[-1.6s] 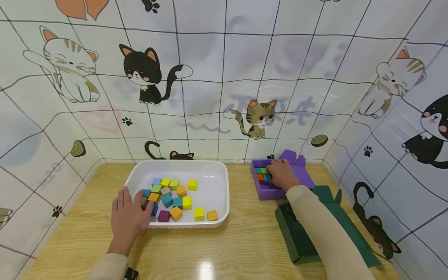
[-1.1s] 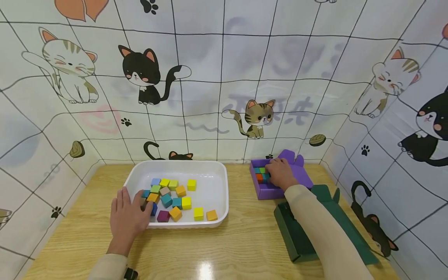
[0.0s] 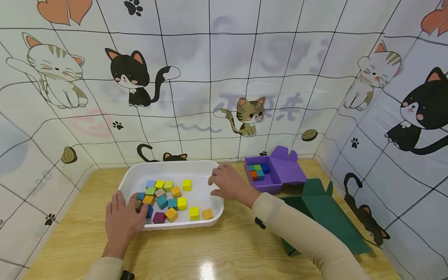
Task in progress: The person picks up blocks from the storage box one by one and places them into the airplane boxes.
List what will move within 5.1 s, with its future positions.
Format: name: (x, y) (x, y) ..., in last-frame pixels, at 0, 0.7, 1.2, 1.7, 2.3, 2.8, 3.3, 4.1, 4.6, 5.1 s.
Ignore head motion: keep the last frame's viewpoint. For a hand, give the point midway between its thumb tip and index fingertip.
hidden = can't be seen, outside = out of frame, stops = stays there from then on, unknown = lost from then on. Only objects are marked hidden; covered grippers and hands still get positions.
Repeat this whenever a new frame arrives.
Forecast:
yellow block: (195, 213) (195, 213) (193, 213) (194, 207) (213, 184) (242, 166) (264, 166) (267, 172) stops
right hand: (213, 190) (197, 212) (197, 213) (198, 207) (217, 184) (246, 167) (267, 166) (270, 171) stops

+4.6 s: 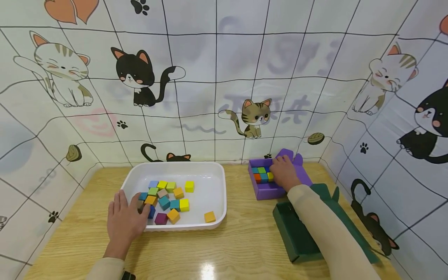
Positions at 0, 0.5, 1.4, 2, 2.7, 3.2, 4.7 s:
orange block: (210, 217) (210, 217) (210, 217) (209, 217) (207, 212) (207, 211) (262, 173)
right hand: (277, 173) (275, 173) (224, 191) (212, 213) (210, 213) (210, 212) (266, 174)

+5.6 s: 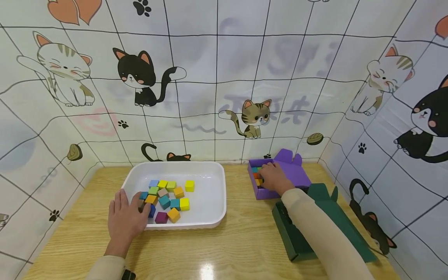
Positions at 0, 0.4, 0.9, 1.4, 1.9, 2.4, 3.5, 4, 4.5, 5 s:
yellow block: (184, 204) (184, 204) (184, 204) (184, 204) (184, 204) (184, 204) (187, 202) (186, 203) (195, 194) (209, 183)
right hand: (262, 185) (263, 184) (262, 183) (262, 178) (244, 173) (202, 194) (190, 203) (187, 205) (196, 196) (210, 183)

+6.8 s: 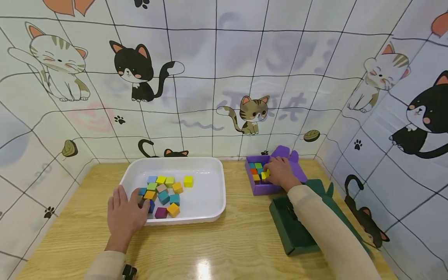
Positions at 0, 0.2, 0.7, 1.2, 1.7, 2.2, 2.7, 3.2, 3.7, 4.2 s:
right hand: (267, 177) (266, 177) (266, 177) (266, 177) (266, 177) (255, 170) (217, 175) (198, 180) (192, 180) (192, 181)

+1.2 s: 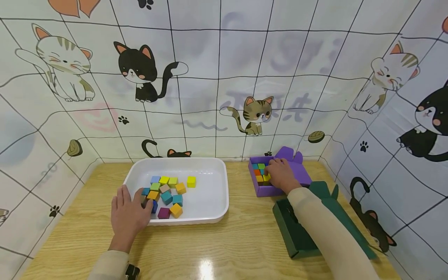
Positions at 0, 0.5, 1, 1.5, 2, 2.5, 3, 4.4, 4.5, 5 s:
yellow block: (191, 181) (191, 181) (191, 181) (191, 181) (191, 181) (191, 182) (190, 182) (208, 173) (212, 171) (251, 163)
right hand: (270, 178) (269, 178) (258, 171) (220, 176) (201, 180) (195, 181) (195, 182) (211, 172) (216, 171) (255, 163)

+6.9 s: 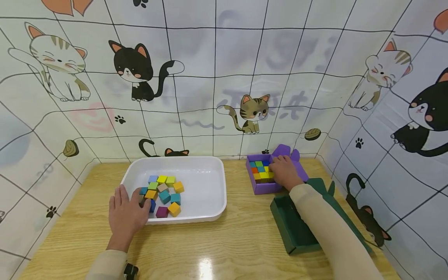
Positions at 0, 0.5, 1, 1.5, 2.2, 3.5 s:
orange block: (174, 209) (174, 209) (174, 209) (174, 209) (175, 209) (204, 181)
right hand: (275, 172) (264, 168) (218, 180) (180, 205) (177, 211) (207, 182)

